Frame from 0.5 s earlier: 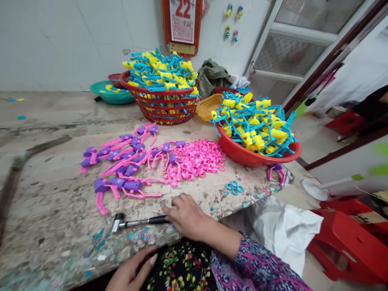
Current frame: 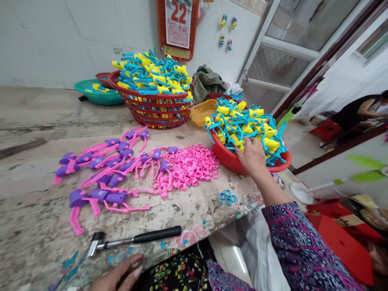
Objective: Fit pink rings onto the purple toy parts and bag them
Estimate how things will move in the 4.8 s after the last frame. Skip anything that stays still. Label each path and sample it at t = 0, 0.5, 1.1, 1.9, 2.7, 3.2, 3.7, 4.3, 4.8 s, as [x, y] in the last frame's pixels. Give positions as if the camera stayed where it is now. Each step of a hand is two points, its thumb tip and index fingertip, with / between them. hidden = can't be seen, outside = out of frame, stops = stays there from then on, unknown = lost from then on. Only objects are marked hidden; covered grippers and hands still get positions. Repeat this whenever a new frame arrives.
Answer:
yellow toy part with blue legs: [242, 145] [247, 146] [198, 235] [188, 225] [179, 228] [179, 228] [178, 228] [177, 229] [179, 233]
small blue ring: hidden hidden hidden [215, 197] [194, 217] [192, 219] [190, 222] [188, 224] [189, 227]
right hand: [237, 148]/[243, 139] [241, 149]/[250, 139] [197, 247]/[194, 223] [213, 200]/[212, 195] [198, 219]/[193, 209] [195, 222]/[192, 213] [191, 225]/[190, 216] [188, 228]/[187, 219] [189, 236]/[182, 228]

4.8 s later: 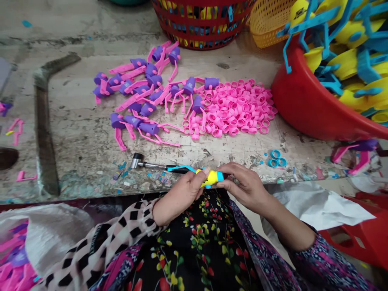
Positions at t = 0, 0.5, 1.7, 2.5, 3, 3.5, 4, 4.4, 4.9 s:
yellow toy part with blue legs: [208, 178] [200, 173] [197, 179] [196, 176] [197, 175] [198, 175] [194, 171] stops
small blue ring: [220, 176] [213, 173] [209, 180] hidden hidden [218, 167] [207, 168] [207, 169] [211, 168]
left hand: [208, 170]/[201, 192] [205, 166]/[200, 182] [201, 170]/[192, 188] [198, 165]/[194, 184] [202, 171]/[197, 175] [195, 164]/[196, 179] [195, 162]/[188, 184] [194, 161]/[188, 181] [195, 165]/[187, 184]
right hand: [218, 184]/[212, 174] [211, 179]/[209, 169] [207, 185]/[204, 176] [208, 171]/[203, 175] [211, 163]/[203, 154] [224, 150]/[212, 161] [208, 165]/[204, 159] [209, 170]/[206, 161] [214, 172]/[212, 160]

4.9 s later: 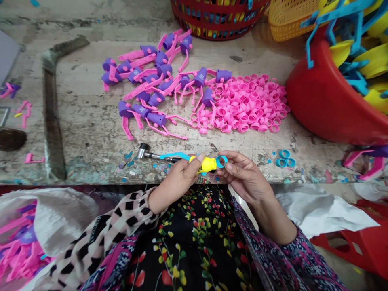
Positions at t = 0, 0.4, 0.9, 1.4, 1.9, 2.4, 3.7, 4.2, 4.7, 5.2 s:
small blue ring: [222, 162] [221, 162] [223, 164] [225, 161] [222, 164] [222, 164] [217, 168] [216, 167] [215, 163] [214, 163]
left hand: [204, 158]/[194, 176] [202, 157]/[195, 175] [203, 158]/[196, 177] [205, 157]/[196, 178] [205, 158]/[195, 179] [205, 158]/[196, 178] [207, 161]/[198, 175] [206, 161]/[197, 171] [204, 159]/[195, 168] [207, 161]/[196, 167]
right hand: [225, 166]/[222, 154] [226, 166]/[222, 154] [229, 166]/[226, 157] [231, 158]/[224, 157] [224, 160]/[220, 158] [225, 166]/[220, 157] [220, 167]/[219, 164] [217, 168]/[216, 163] [213, 168]/[211, 159] [211, 167]/[210, 160]

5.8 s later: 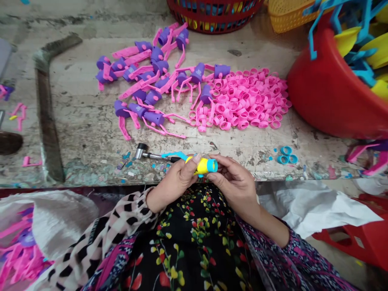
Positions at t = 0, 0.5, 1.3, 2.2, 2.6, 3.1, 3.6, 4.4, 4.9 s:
yellow toy part with blue legs: [199, 165] [200, 167] [200, 170] [207, 174] [210, 180] [210, 184] [206, 174] [188, 165] [11, 238]
small blue ring: [212, 166] [213, 168] [209, 168] [219, 179] [221, 186] [217, 188] [216, 178] [189, 171] outside
left hand: [199, 156]/[196, 175] [202, 159]/[197, 174] [200, 159]/[198, 172] [208, 167]/[204, 183] [211, 177]/[205, 177] [215, 179]/[209, 178] [206, 164]/[204, 184] [178, 179]/[180, 167] outside
right hand: [207, 175]/[208, 157] [206, 176]/[205, 164] [205, 175]/[200, 163] [231, 144]/[207, 149] [221, 147]/[195, 157] [214, 151]/[195, 153] [231, 143]/[198, 148] [214, 167]/[208, 162] [211, 167]/[210, 161]

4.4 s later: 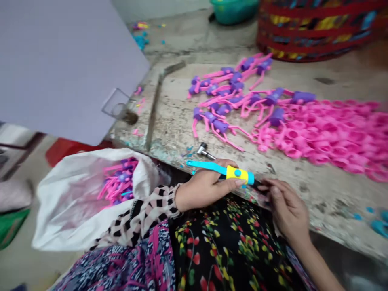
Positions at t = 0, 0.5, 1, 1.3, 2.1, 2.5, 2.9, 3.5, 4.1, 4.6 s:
yellow toy part with blue legs: [236, 175] [115, 172] [198, 188] [207, 180] hidden hidden [106, 192] stops
small blue ring: [250, 179] [114, 172] [183, 200] [200, 189] hidden hidden hidden hidden hidden hidden
purple toy part with pink legs: [220, 125] [220, 125] [220, 125] [220, 125] [220, 125] [220, 125] [220, 125] [220, 125] [219, 135] [228, 158]
left hand: [241, 181]/[239, 173] [107, 171]/[107, 181] [162, 198]/[177, 177] [174, 196]/[180, 183] unknown
right hand: [270, 188]/[261, 180] [266, 185]/[265, 179] [195, 216]/[186, 184] [184, 192]/[183, 177] unknown

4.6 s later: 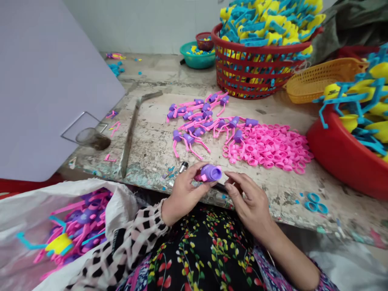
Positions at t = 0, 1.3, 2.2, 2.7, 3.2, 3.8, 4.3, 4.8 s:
purple toy part with pink legs: [210, 173] [210, 191] [210, 187] [213, 190] [214, 195] [213, 193] [216, 196] [216, 196]
small pink ring: hidden hidden hidden [249, 174] [234, 190] [231, 189] [234, 194] [235, 191]
left hand: [213, 181]/[209, 165] [211, 186]/[210, 177] [209, 180]/[206, 204] [213, 181]/[209, 207] [216, 193]/[212, 209] [214, 191]/[214, 207] [217, 195]/[214, 211] [218, 195]/[215, 211]
right hand: [228, 185]/[223, 174] [217, 199]/[216, 192] [254, 165]/[255, 160] [249, 178]/[250, 171] [237, 194]/[234, 184] [237, 193]/[230, 181] [240, 194]/[233, 184] [239, 193]/[235, 185]

